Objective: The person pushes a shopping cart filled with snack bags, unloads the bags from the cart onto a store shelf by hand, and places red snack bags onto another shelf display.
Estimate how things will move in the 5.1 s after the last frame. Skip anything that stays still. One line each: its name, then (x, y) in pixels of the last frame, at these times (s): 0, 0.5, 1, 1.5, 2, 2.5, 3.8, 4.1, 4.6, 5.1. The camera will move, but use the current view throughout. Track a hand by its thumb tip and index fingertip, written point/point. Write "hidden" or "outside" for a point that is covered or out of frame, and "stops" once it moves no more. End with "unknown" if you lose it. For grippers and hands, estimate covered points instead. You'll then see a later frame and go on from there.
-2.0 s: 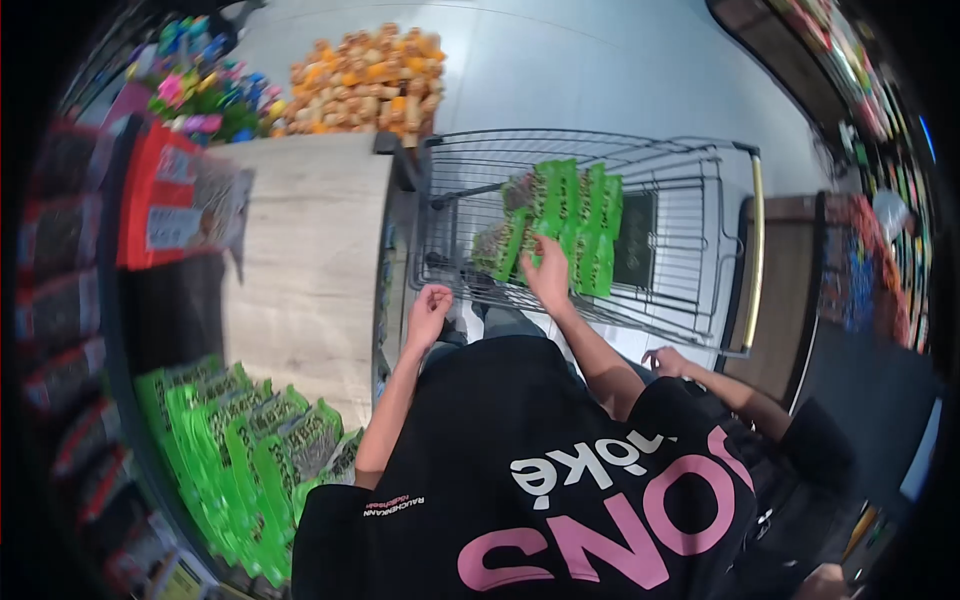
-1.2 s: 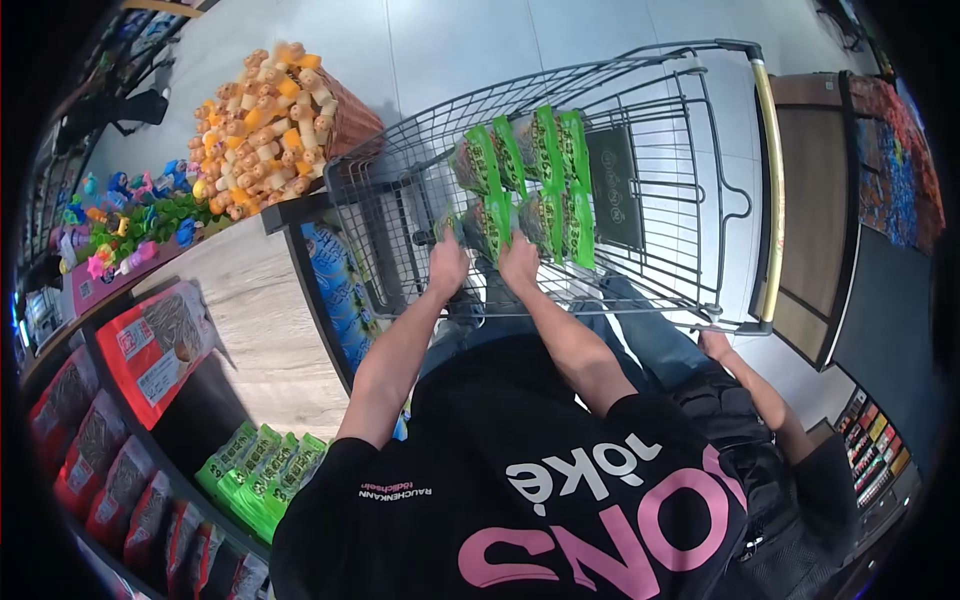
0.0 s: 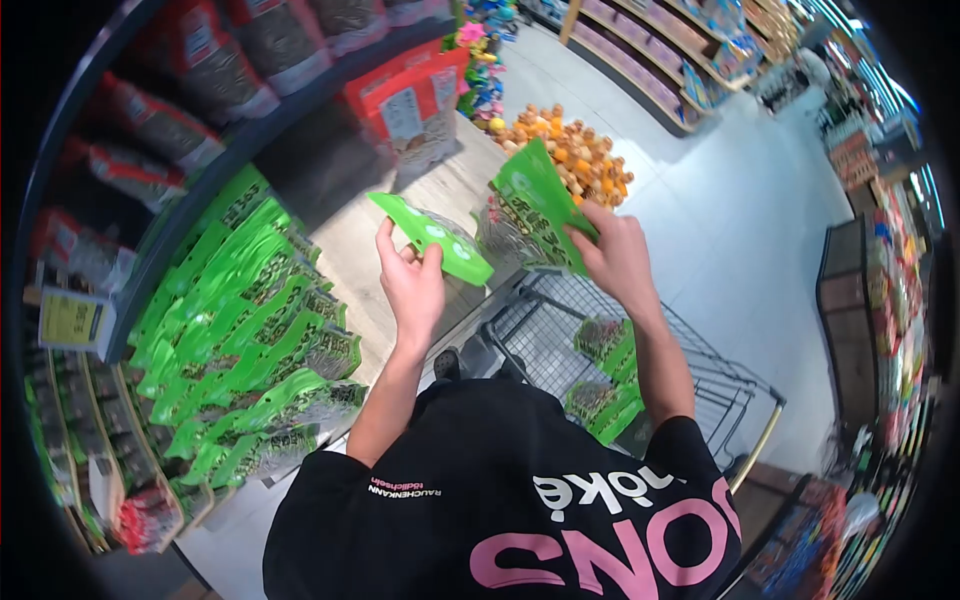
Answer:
green sunflower seed bag: (430, 240) (322, 188) (320, 160) (317, 142) (316, 139) (305, 136) stops
bunch of green seed bags: (533, 210) (459, 185) (379, 210) (371, 198) (369, 193) (347, 190) (354, 172) stops
pair of green seed bags: hidden hidden hidden hidden hidden hidden (638, 352) (634, 352) (620, 349) (576, 227)
green sunflower seed bag: hidden hidden hidden hidden hidden hidden (608, 399) (601, 405) (631, 404) (642, 281)
left hand: (432, 245)/(397, 218) (320, 160)/(296, 180) (310, 132)/(305, 136) (294, 123)/(305, 122) (287, 131)/(293, 131) (309, 137)/(280, 141) (628, 348)/(629, 352) (631, 350)/(629, 351) (610, 327)/(628, 331) (538, 206)/(555, 186)
right hand: (575, 228)/(581, 224) (469, 153)/(464, 153) (386, 169)/(375, 169) (348, 163)/(344, 144) (345, 144)/(330, 142) (369, 158)/(362, 145) (611, 412)/(611, 416) (613, 422)/(610, 424) (652, 431)/(653, 429) (689, 309)/(690, 299)

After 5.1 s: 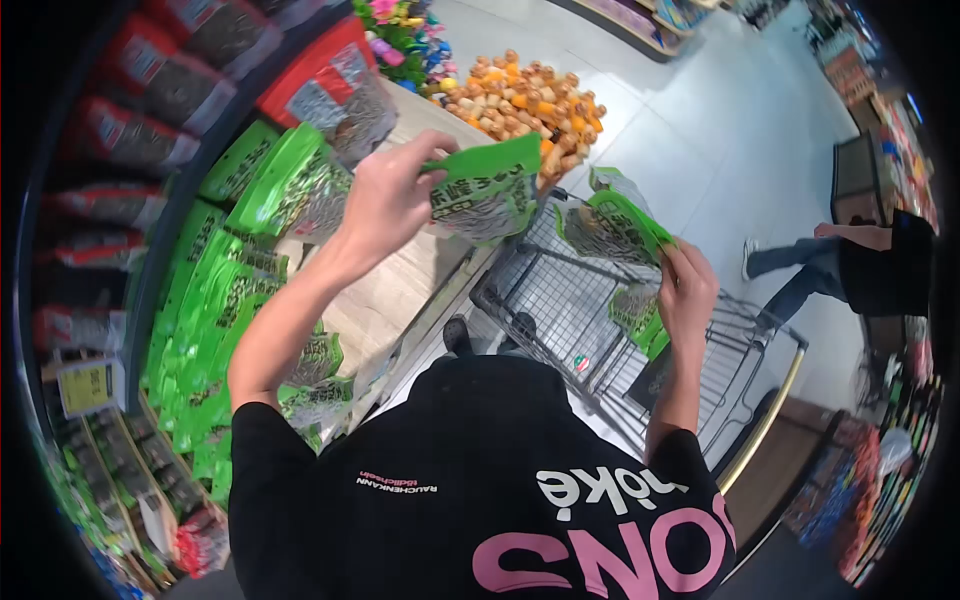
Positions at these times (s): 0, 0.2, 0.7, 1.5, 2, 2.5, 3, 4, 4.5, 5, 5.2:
pair of green seed bags: (483, 190) (390, 208) (343, 263) (336, 256) (330, 265) (338, 268) (324, 267) stops
green sunflower seed bag: (612, 228) (531, 175) (400, 167) (395, 155) (386, 129) stops
green sunflower seed bag: (638, 315) (638, 315) (638, 315) (638, 315) (638, 315) (640, 309) (646, 311) (423, 223) (422, 212) (433, 210) (433, 210)
green sunflower seed bag: (660, 329) (660, 329) (660, 329) (660, 329) (660, 329) (664, 323) (670, 309) (387, 194) (375, 176) (386, 173) (386, 173)
left hand: (438, 176)/(449, 149) (337, 202)/(340, 175) (275, 264)/(273, 239) (302, 278)/(292, 255) (309, 256)/(298, 238) (372, 224)/(366, 191) (444, 295)/(441, 276) (458, 278)/(428, 268) (444, 261)/(433, 270) (455, 282)/(450, 287) (490, 330)/(492, 312)
right hand: (667, 258)/(666, 246) (591, 169)/(577, 156) (399, 124)/(389, 127) (413, 127)/(379, 101) (580, 236)/(585, 217) (642, 327)/(658, 326) (672, 328)/(671, 333) (430, 176)/(425, 170) (429, 184)/(418, 169) (523, 220)/(521, 207) (545, 356)/(548, 355)

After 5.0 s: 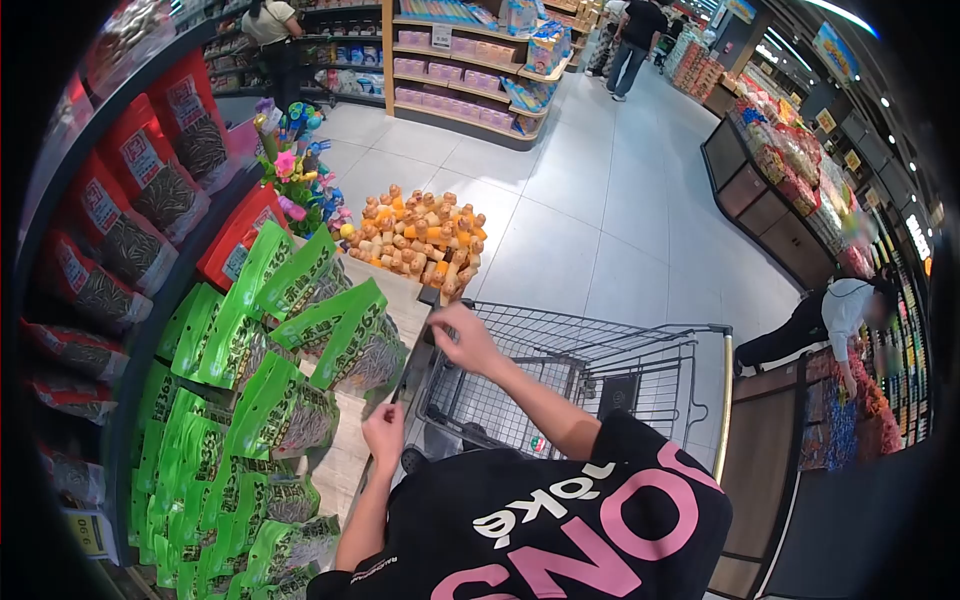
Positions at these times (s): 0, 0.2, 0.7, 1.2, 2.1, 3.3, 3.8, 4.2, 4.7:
metal shopping cart: (570, 382) (577, 388) (590, 396) (598, 394) (655, 443) (675, 547) (587, 549) (587, 549) hidden
left hand: (399, 402)/(396, 409) (443, 438)/(439, 423) (457, 451)/(467, 440) (461, 448)/(470, 426) (419, 481)/(421, 481) (439, 517)/(436, 517) (422, 500)/(422, 499) (418, 447)/(421, 441) (339, 433)/(329, 430)
right hand: (438, 333)/(433, 323) (499, 445)/(503, 444) (541, 458)/(543, 459) (514, 463)/(522, 446) (518, 471)/(530, 466) (563, 588)/(568, 592) (562, 556)/(568, 560) (436, 371)/(438, 365) (409, 342)/(393, 317)

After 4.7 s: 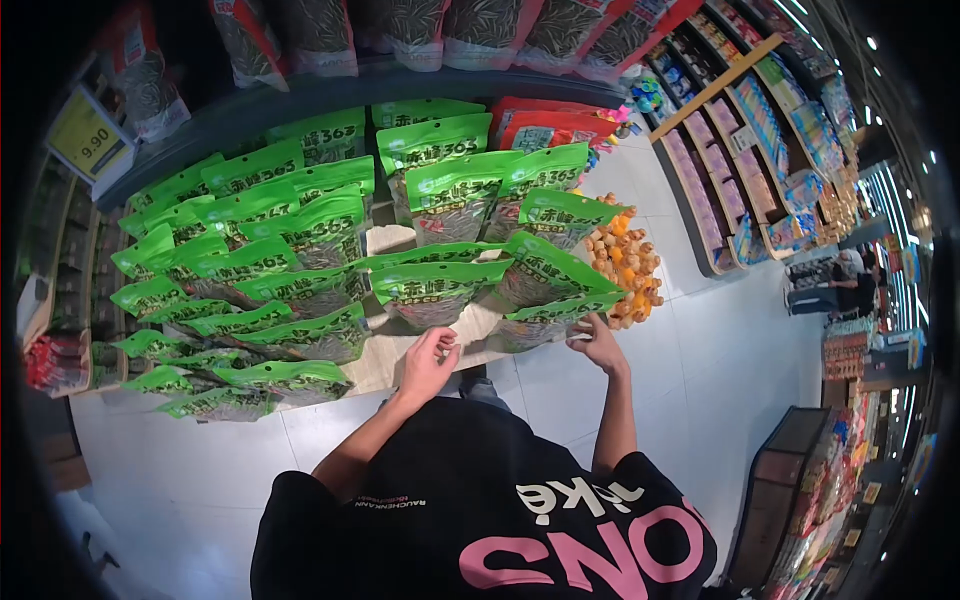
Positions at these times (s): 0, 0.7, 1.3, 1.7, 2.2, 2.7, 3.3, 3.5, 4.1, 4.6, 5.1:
pair of green seed bags: (432, 285) (445, 272) (453, 268) (450, 275) (450, 275) (450, 275) (450, 275) (450, 275) (408, 280) (409, 278) (424, 274)
green sunflower seed bag: (552, 319) (541, 319) (487, 320) (447, 317) (446, 316) (447, 315) (437, 328) (431, 328) (430, 324) (435, 329) (433, 331)
left hand: (458, 348)/(452, 336) (448, 312)/(392, 303) (417, 319)/(379, 300) (439, 370)/(396, 346) (455, 353)/(388, 341) (456, 354)/(389, 344) (454, 350)/(384, 347) (447, 354)/(378, 351) stops
right hand: (569, 343)/(575, 312) (540, 345)/(540, 322) (497, 345)/(506, 336) (471, 348)/(477, 334) (471, 174)/(449, 138) (435, 165)/(423, 149) (421, 163)/(413, 145) (440, 229)/(431, 204) (433, 270)/(443, 260) (427, 270)/(427, 259) (445, 166)/(443, 160)

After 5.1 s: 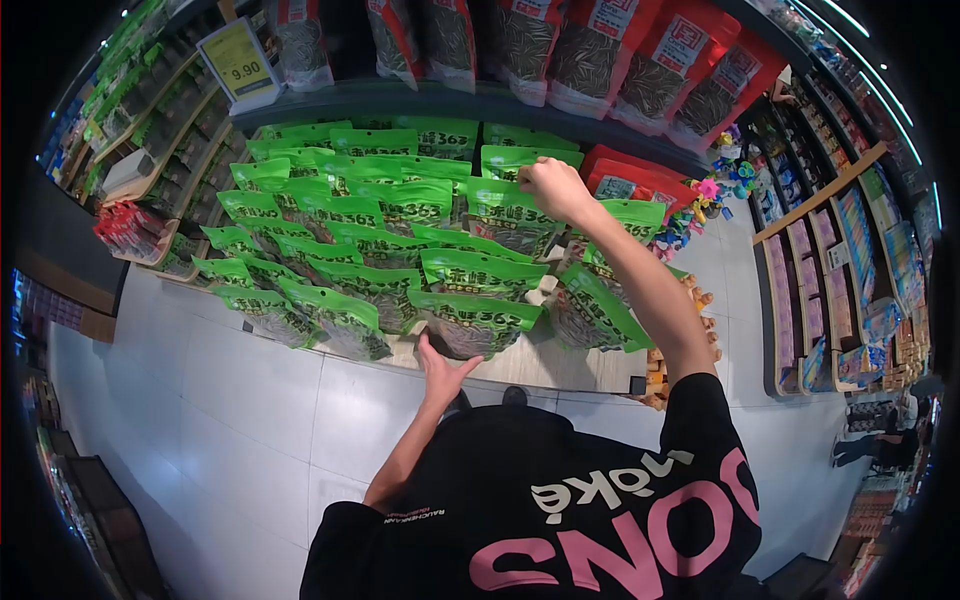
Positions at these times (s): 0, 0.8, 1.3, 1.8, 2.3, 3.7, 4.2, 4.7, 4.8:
green sunflower seed bag: (626, 268) (626, 268) (626, 268) (626, 268) (598, 281) (578, 284) stops
green sunflower seed bag: (594, 312) (594, 312) (599, 341) (592, 364) (575, 363) (571, 344) stops
left hand: (478, 358)/(423, 332) (498, 393)/(497, 377) (557, 375)/(535, 325) (548, 363)/(547, 349) (526, 359)/(522, 359) (454, 358)/(427, 321) (455, 357)/(442, 327) (451, 357)/(436, 335) (452, 357)/(435, 335)
right hand: (527, 189)/(527, 184) (681, 332)/(686, 313) (594, 363)/(602, 347) (642, 331)/(664, 299) (606, 310)/(608, 292) (598, 365)/(598, 337) (526, 238)/(523, 228) (519, 229)/(516, 220) (517, 230)/(514, 221)

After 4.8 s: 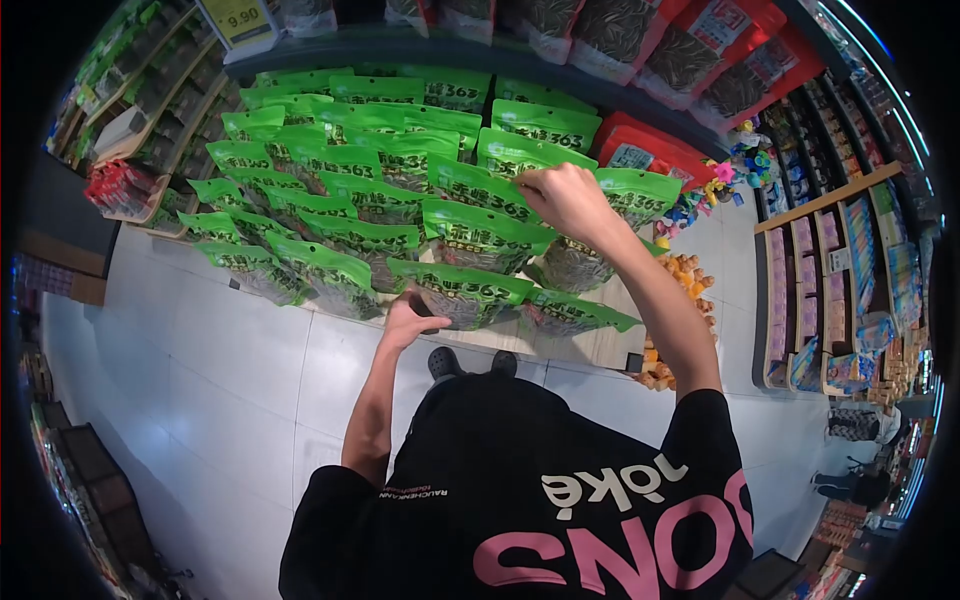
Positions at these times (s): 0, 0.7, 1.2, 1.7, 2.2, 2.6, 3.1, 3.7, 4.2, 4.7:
green sunflower seed bag: (576, 264) (576, 264) (576, 264) (576, 264) (576, 264) (576, 264) (576, 264) (602, 256) (555, 292) (538, 282)
green sunflower seed bag: (462, 294) (442, 287) (440, 284) (431, 281) (425, 280) (421, 283) (420, 275) stops
green sunflower seed bag: (574, 313) (574, 313) (574, 313) (555, 314) (511, 318) (498, 318) (483, 323) stops
left hand: (447, 321)/(430, 296) (436, 316)/(401, 288) (440, 314)/(396, 298) (462, 314)/(404, 301) (445, 321)/(406, 301) (438, 322)/(407, 301) (458, 332)/(404, 305) (470, 342)/(407, 307) stops
right hand: (528, 191)/(525, 181) (586, 251)/(584, 238) (641, 323)/(649, 302) (553, 340)/(564, 308) (518, 340)/(526, 307) (510, 339)/(518, 306) (559, 330)/(566, 300) (587, 287)/(604, 266) (552, 319)/(565, 288) (552, 314)/(561, 285)

